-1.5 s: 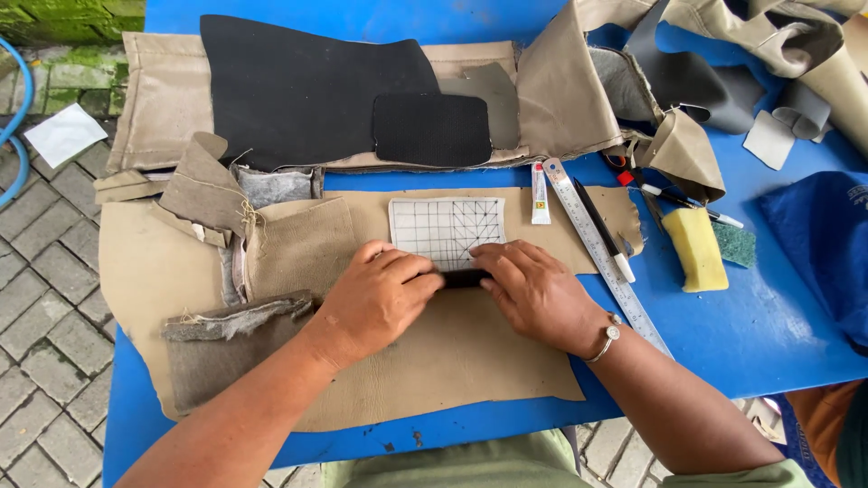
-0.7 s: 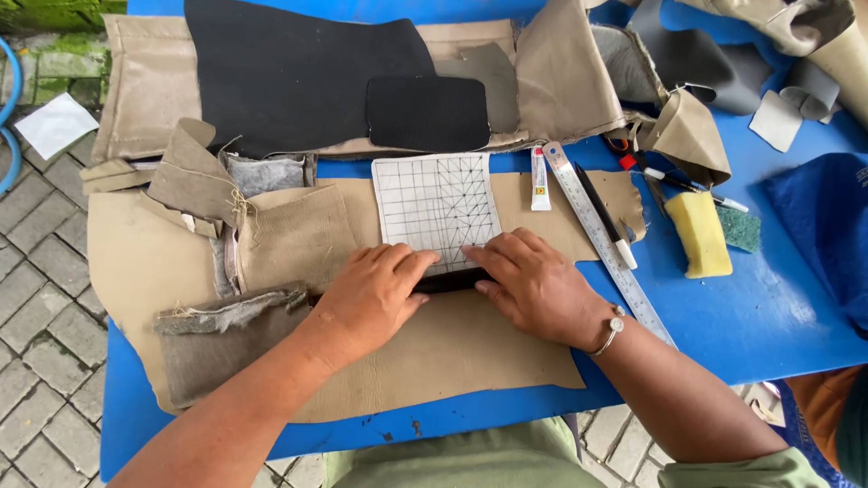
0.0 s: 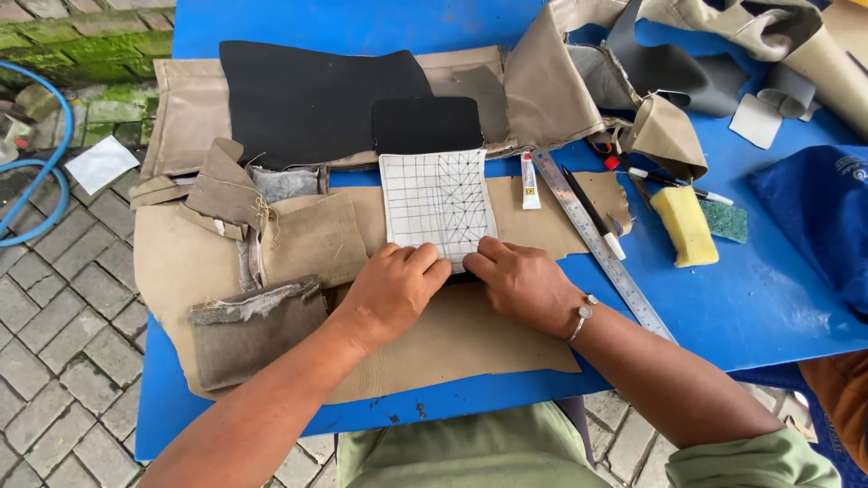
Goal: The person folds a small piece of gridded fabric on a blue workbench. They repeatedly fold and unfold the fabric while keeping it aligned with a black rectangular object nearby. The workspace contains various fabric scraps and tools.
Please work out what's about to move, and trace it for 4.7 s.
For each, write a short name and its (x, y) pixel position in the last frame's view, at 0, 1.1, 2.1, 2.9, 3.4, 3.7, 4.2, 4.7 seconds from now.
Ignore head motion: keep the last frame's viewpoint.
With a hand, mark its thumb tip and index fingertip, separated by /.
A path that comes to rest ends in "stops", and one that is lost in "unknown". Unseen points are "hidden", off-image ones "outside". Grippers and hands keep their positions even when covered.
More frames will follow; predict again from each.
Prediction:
white gridded fabric with black backing: (437, 211) (438, 225) (442, 193) (439, 190) stops
left hand: (433, 276)/(435, 273) (420, 224)/(405, 193) (447, 270)/(435, 239) (420, 277)/(425, 264) (421, 275)/(424, 273) (414, 273)/(418, 274) (407, 272)/(417, 274) (419, 279)/(415, 286)
right hand: (488, 271)/(477, 266) (478, 289)/(476, 286) (473, 288)/(477, 275) (477, 271)/(478, 270) (481, 268)/(473, 268) (482, 269)/(475, 273) (481, 269)/(477, 273) (491, 267)/(479, 268)

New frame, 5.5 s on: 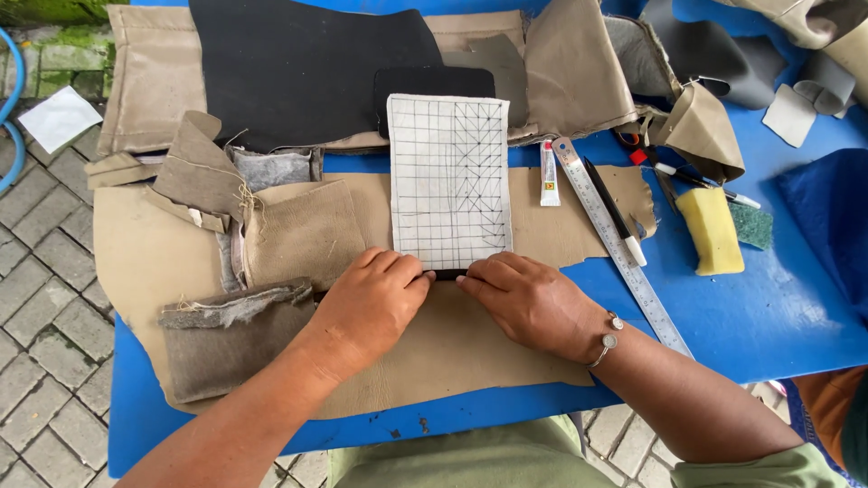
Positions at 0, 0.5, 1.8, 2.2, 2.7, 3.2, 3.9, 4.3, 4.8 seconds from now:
left hand: (420, 290)/(417, 289) (416, 280)/(414, 279) (424, 276)/(417, 270) (422, 276)/(417, 274) (419, 267)/(417, 264) (417, 273)/(413, 268) (421, 275)/(421, 272) (418, 277)/(415, 271) (414, 274)/(410, 266)
right hand: (478, 293)/(466, 285) (488, 280)/(480, 276) (484, 274)/(486, 269) (488, 273)/(484, 268) (492, 266)/(489, 268) (492, 266)/(490, 266) (495, 261)/(487, 256) (491, 269)/(492, 260) (495, 263)/(494, 262)

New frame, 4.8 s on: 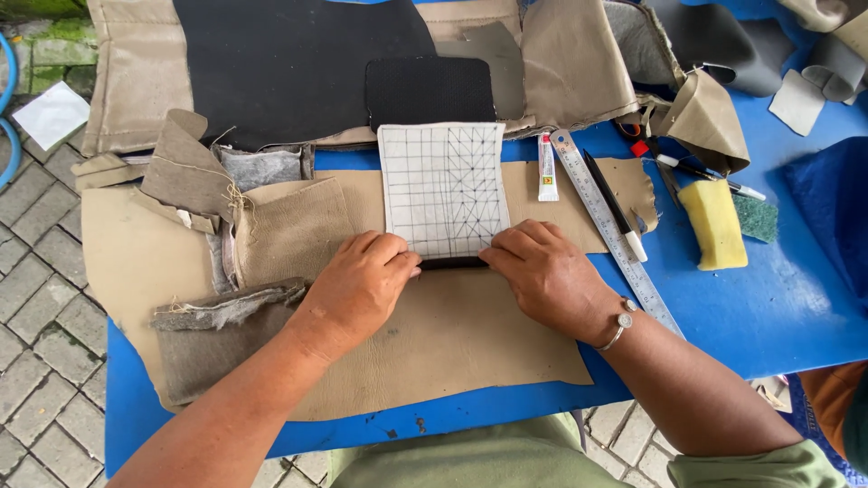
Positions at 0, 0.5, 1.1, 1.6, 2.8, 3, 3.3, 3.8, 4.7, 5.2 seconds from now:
left hand: (409, 273)/(406, 265) (411, 265)/(415, 254) (412, 270)/(411, 261) (411, 262)/(418, 253) (411, 263)/(410, 256) (409, 256)/(410, 246) (414, 265)/(424, 256) (410, 257)/(421, 243) (399, 241)/(416, 235) (410, 246)/(418, 237)
right hand: (492, 262)/(491, 259) (493, 258)/(488, 257) (491, 255)/(492, 253) (493, 246)/(490, 243) (493, 251)/(483, 247) (494, 247)/(482, 243) (495, 245)/(481, 240) (485, 249)/(477, 241) (485, 233)/(479, 226) (487, 229)/(484, 232)

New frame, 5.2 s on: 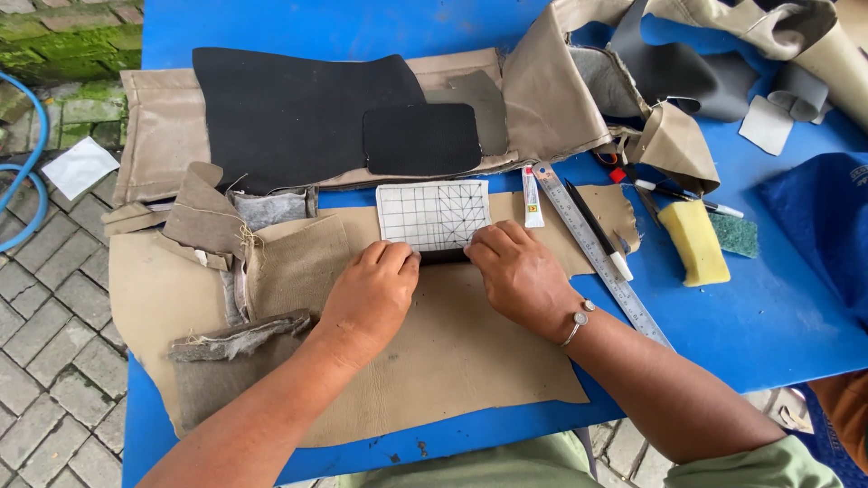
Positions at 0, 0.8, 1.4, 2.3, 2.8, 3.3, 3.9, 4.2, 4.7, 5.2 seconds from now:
white gridded fabric with black backing: (434, 220) (429, 214) (431, 208) (434, 246) (436, 242) (436, 243) (443, 240) (442, 238) (438, 239) (443, 249)
left hand: (406, 275)/(412, 266) (407, 261)/(410, 245) (443, 296)/(436, 243) (416, 290)/(429, 278) (421, 281)/(427, 274) (412, 272)/(424, 258) (410, 263)/(422, 251) (408, 260)/(420, 241) (414, 256)/(414, 243) (413, 259)/(415, 250)
right hand: (475, 256)/(473, 259) (460, 266)/(450, 250) (464, 270)/(452, 242) (475, 274)/(458, 268) (483, 265)/(462, 260) (466, 271)/(461, 252) (464, 261)/(462, 251) (470, 260)/(462, 242) (463, 251)/(458, 235) (472, 252)/(467, 241)

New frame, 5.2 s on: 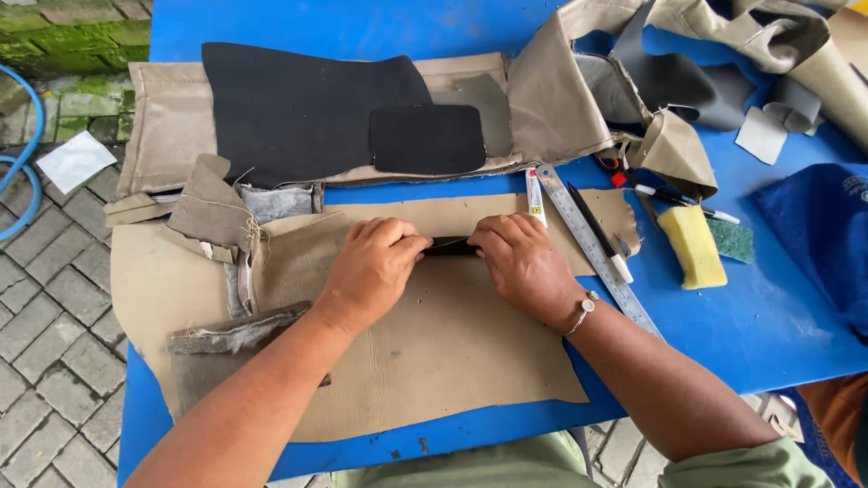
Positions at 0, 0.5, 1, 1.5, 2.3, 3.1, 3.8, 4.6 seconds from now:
white gridded fabric with black backing: (449, 245) (449, 264) (439, 267) (463, 200) (445, 214) (448, 223) (448, 223) (441, 226)
left hand: (419, 254)/(421, 245) (427, 248)/(427, 243) (404, 224)/(419, 220) (431, 267)/(439, 244) (434, 305)/(431, 283) (424, 320)/(417, 314) stops
right hand: (477, 249)/(473, 238) (479, 256)/(472, 251) (467, 297)/(452, 287) (476, 281)/(462, 252) (480, 298)/(486, 289) (485, 314)/(491, 308) (483, 311)/(484, 311) (484, 306)/(483, 312)

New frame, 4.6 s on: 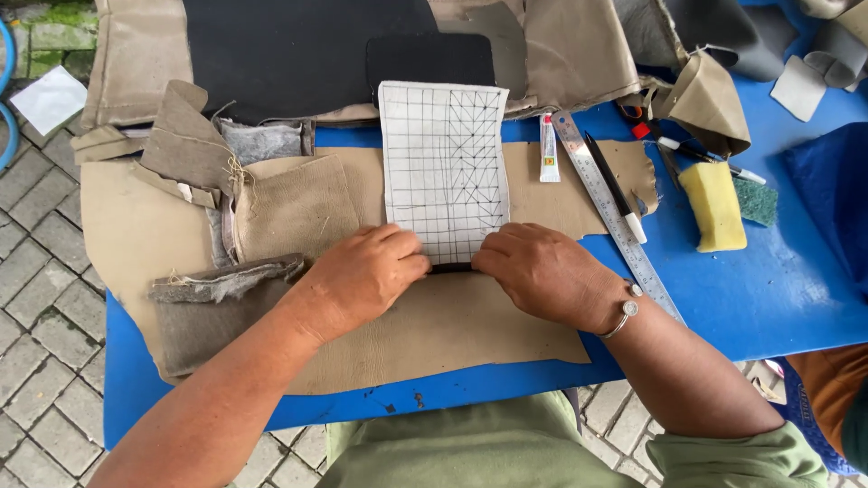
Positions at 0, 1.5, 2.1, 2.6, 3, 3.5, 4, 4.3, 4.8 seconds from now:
white gridded fabric with black backing: (445, 175) (445, 168) (446, 164) (446, 163) (445, 162) (444, 156) (441, 158) (445, 173) (444, 167)
left hand: (418, 272)/(411, 272) (409, 253)/(411, 254) (409, 253)/(408, 248) (408, 248)/(409, 242) (412, 251)/(408, 239) (407, 237)/(406, 229) (411, 237)/(411, 227) (414, 248)/(411, 241) (413, 238)/(410, 231)
right hand: (488, 264)/(486, 270) (491, 244)/(493, 252) (487, 242)/(493, 245) (487, 236)/(489, 241) (483, 236)/(485, 237) (484, 228)/(486, 229) (486, 221)/(484, 224) (488, 230)/(489, 227) (487, 227)/(486, 220)

